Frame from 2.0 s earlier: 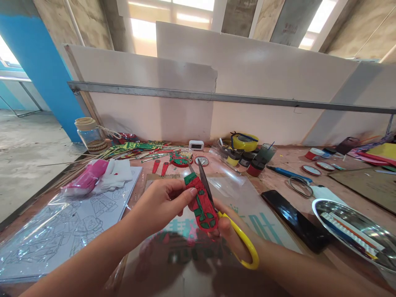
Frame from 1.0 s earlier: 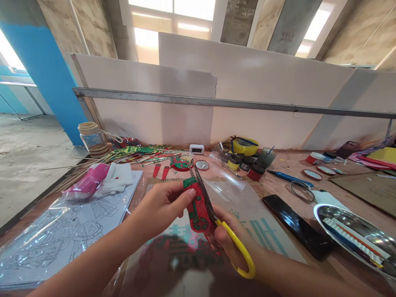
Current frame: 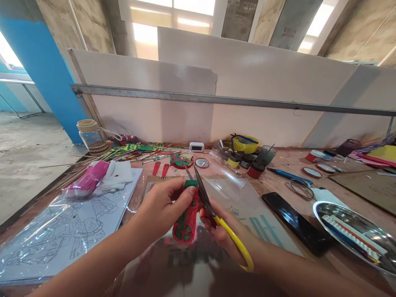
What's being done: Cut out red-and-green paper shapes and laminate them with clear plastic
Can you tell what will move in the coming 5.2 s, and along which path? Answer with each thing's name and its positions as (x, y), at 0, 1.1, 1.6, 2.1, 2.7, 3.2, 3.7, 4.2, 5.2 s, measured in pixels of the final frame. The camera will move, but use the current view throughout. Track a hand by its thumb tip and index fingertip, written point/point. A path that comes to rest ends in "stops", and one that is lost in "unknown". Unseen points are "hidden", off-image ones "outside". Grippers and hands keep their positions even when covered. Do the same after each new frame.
red-and-green paper shape: (187, 214) (196, 213) (200, 213) (202, 211) (182, 202) (176, 201) (175, 206) (171, 208) (168, 210)
left hand: (195, 187)/(194, 205) (198, 189)/(196, 207) (200, 191)/(195, 210) (200, 192)/(196, 211) (189, 181)/(191, 186) (191, 188)/(191, 197) (191, 188)/(192, 196) (189, 190)/(186, 201) (188, 190)/(185, 201)
right hand: (217, 232)/(197, 221) (218, 229)/(194, 216) (223, 229)/(191, 216) (220, 229)/(192, 215) (219, 227)/(198, 217) (217, 235)/(195, 218) (216, 232)/(194, 218) (207, 232)/(197, 219) (200, 229)/(198, 222)

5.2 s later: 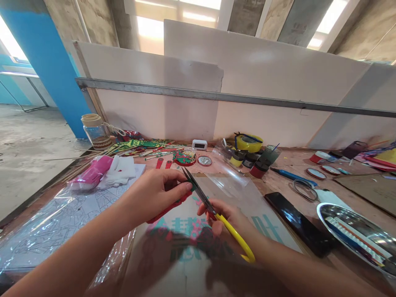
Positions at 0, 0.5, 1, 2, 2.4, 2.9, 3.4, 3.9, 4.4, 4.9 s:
scissors with yellow and red handles: (215, 214) (224, 204) (219, 214) (221, 215) (218, 216) stops
red-and-green paper shape: (172, 205) (184, 178) (175, 190) (174, 174) (173, 170) (176, 165) (176, 164) (175, 166) (175, 167) (189, 177)
left hand: (193, 186)/(190, 196) (178, 161)/(177, 160) (196, 180)/(196, 193) (194, 179)/(194, 187) (192, 179)/(188, 187) (191, 177)/(183, 190) (191, 178)/(183, 192) (190, 177)/(181, 194) (188, 178)/(176, 197) (190, 180)/(187, 195)
right hand: (204, 225)/(201, 218) (223, 209)/(206, 201) (225, 226)/(198, 208) (225, 222)/(203, 213) (221, 226)/(200, 216) (219, 229)/(199, 218) (217, 231)/(199, 220) (210, 229)/(200, 219) (202, 231)/(199, 220) (214, 226)/(195, 211)

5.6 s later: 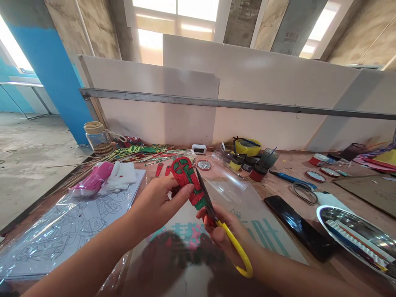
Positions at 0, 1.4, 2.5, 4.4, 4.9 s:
red-and-green paper shape: (189, 181) (187, 183) (198, 198) (203, 209) (204, 213)
left hand: (192, 186)/(187, 201) (188, 180)/(185, 196) (196, 186)/(195, 201) (200, 192)/(193, 214) (202, 194)/(194, 216)
right hand: (216, 231)/(198, 221) (206, 230)/(198, 223) (221, 234)/(204, 228) (222, 233)/(193, 211) (223, 231)/(196, 218)

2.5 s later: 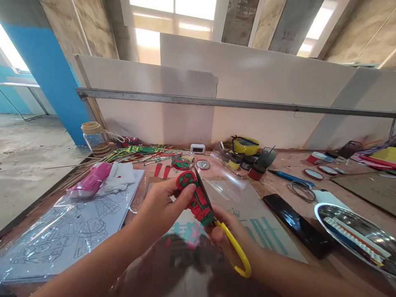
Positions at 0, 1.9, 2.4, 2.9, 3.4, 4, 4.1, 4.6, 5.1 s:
red-and-green paper shape: (196, 198) (201, 208) (202, 213) (201, 211) (199, 210) (194, 206) (192, 205) (188, 207) (184, 201)
left hand: (195, 185)/(194, 201) (198, 191)/(191, 213) (200, 194)/(192, 216) (198, 191)/(190, 212) (198, 191)/(189, 210) (197, 188)/(192, 209) (197, 187)/(192, 208) (194, 186)/(188, 205) (192, 184)/(185, 203)
right hand: (219, 233)/(202, 228) (220, 232)/(192, 211) (221, 231)/(194, 218) unknown

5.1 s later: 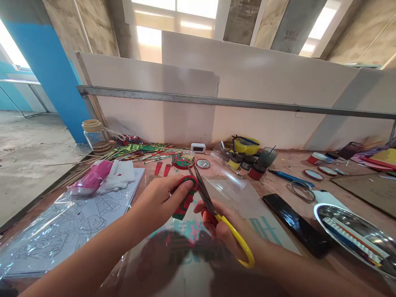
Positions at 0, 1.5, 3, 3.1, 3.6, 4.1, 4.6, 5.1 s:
red-and-green paper shape: (184, 199) (188, 209) (186, 190) (186, 190) (183, 188) (180, 190) (180, 188) (182, 195)
left hand: (192, 182)/(185, 200) (195, 188)/(196, 203) (193, 183)/(191, 200) (194, 183)/(191, 199) (189, 185)/(187, 198) (185, 187)/(179, 202) (186, 182)/(180, 196) (192, 188)/(188, 205)
right hand: (218, 227)/(195, 215) (224, 227)/(193, 208) (216, 226)/(197, 213) (214, 225)/(197, 214) (208, 228)/(196, 216) (202, 228)/(198, 219) (204, 226)/(195, 216) (221, 230)/(193, 215)

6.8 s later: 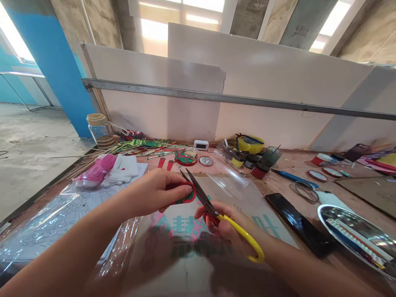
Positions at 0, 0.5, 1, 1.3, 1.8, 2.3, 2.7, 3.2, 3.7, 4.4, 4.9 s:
scissors with yellow and red handles: (217, 216) (217, 216) (217, 212) (206, 264) (201, 277) stops
red-and-green paper shape: (183, 194) (182, 195) (161, 175) (159, 180) (159, 162) (162, 160) (159, 163) stops
clear plastic sheet: hidden hidden (179, 216) (179, 216) (179, 216) (179, 216) (179, 216) (179, 216) (190, 217) (192, 212) (196, 214)
left hand: (193, 191)/(184, 204) (191, 194)/(182, 206) (175, 169)/(166, 177) (173, 172)/(167, 179) (166, 163)/(164, 161) (168, 165)/(166, 160) (175, 181)/(176, 175) (190, 219)/(191, 217) (195, 204)/(193, 209) (198, 203)/(199, 202) (190, 193)/(189, 196)
right hand: (215, 226)/(197, 221) (210, 228)/(200, 219) (206, 223)/(204, 208) (213, 276)/(196, 254) (211, 246)/(205, 237) (200, 232)/(193, 201) (206, 239)/(195, 209) (207, 235)/(197, 203) (203, 211)/(201, 206) (209, 203)/(204, 203) (218, 192)/(216, 191)

